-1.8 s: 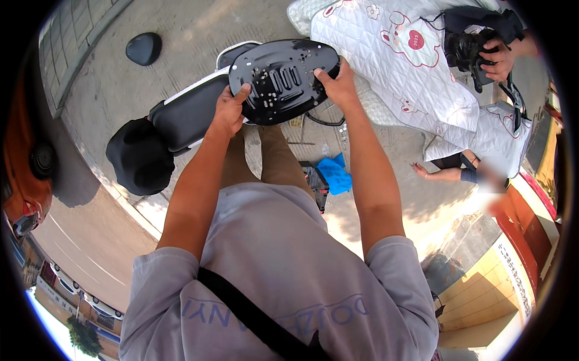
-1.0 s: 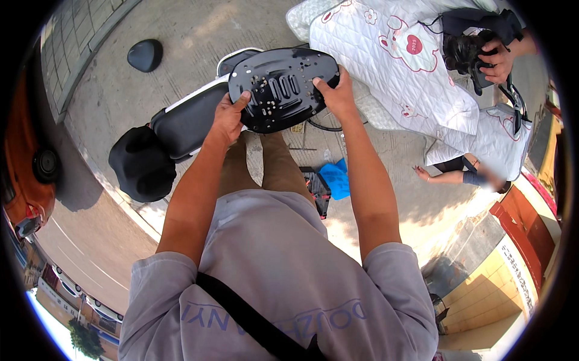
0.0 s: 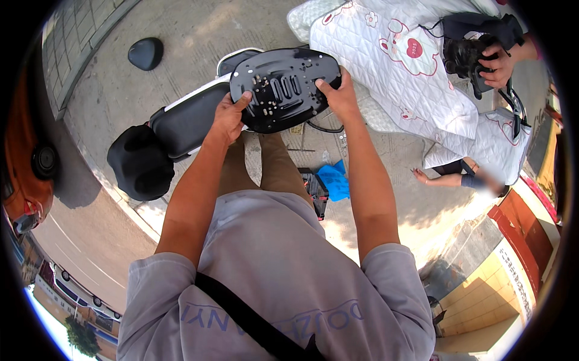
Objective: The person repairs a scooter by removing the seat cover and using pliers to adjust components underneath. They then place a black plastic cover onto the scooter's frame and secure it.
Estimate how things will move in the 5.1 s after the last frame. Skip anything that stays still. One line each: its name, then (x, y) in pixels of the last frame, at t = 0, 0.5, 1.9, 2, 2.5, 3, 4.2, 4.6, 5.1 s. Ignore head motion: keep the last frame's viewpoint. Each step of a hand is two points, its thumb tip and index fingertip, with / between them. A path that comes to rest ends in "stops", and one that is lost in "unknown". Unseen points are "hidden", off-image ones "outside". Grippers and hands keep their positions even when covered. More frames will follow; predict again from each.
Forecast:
left hand: (249, 92)/(248, 89) (250, 95)/(249, 92) (254, 89)/(253, 86) (253, 89)/(251, 88) (254, 90)/(253, 88) (252, 92)/(251, 87) (254, 92)/(253, 88) (253, 92)/(248, 88) (236, 85)/(216, 80)
right hand: (319, 81)/(333, 68) (326, 84)/(324, 85) (240, 140)/(249, 114) (222, 153)/(226, 130) (466, 118)/(450, 110) (226, 185)/(225, 160) (307, 99)/(341, 77) (306, 99)/(339, 77) (344, 97)/(366, 94)

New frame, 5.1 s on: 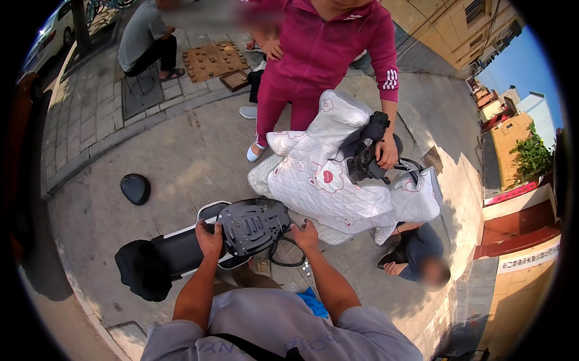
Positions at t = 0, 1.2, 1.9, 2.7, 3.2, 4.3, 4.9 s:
left hand: (219, 224)/(205, 220) (232, 231)/(215, 226) (232, 232)/(222, 228) (231, 233)/(227, 229) (228, 233)/(224, 229) (230, 233)/(219, 236) (228, 234)/(218, 235)
right hand: (294, 226)/(309, 220) (289, 229)/(297, 228) (278, 216)/(289, 211) (276, 219)/(283, 216) stops

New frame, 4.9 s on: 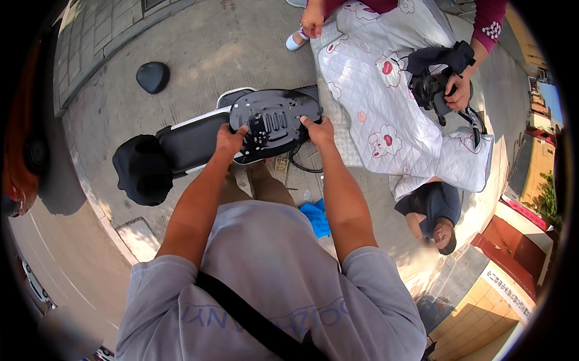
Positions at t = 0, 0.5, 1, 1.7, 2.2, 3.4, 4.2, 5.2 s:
left hand: (247, 127)/(235, 127) (246, 127)/(236, 127) (248, 126)/(237, 125) (253, 127)/(244, 124) (253, 127)/(243, 125) (250, 127)/(241, 124) (215, 186)/(213, 183) (241, 231)/(237, 224)
right hand: (303, 119)/(317, 119) (304, 118)/(315, 120) (304, 118)/(314, 120) (305, 117)/(314, 121) (305, 117)/(314, 120) (304, 119)/(314, 120) (279, 210)/(283, 212) (276, 222)/(275, 224)

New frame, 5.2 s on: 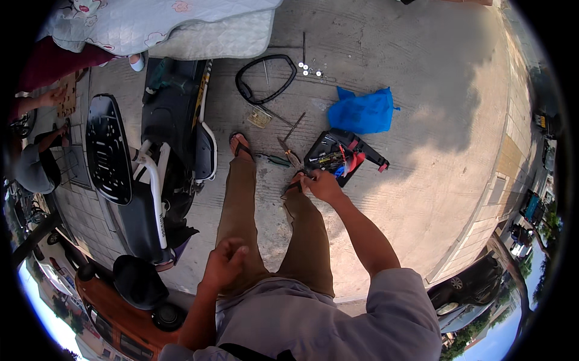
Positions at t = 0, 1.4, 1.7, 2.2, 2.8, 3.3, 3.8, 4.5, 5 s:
black oval perforated seat plate: (109, 149) (109, 149) (109, 149) (109, 149) (109, 149) (114, 152) (118, 139) (119, 135) (100, 153)
small silver bolt: hidden hidden hidden (322, 73) (167, 175) (100, 124) (102, 117) hidden hidden
left hand: (246, 250)/(242, 244) (225, 184)/(226, 165) (224, 178)/(225, 164) (221, 189)/(218, 173) (216, 228)/(199, 218) (103, 172)/(86, 164) (120, 148)/(102, 133) (118, 144)/(95, 122) (94, 152)/(92, 129)
right hand: (302, 180)/(309, 179) (309, 71)/(311, 68) (309, 88)/(310, 86) (323, 72)/(323, 72) (176, 173)/(170, 166) (98, 125)/(97, 118) (101, 114)/(98, 110) (104, 70)/(91, 69) (279, 70)/(273, 66)

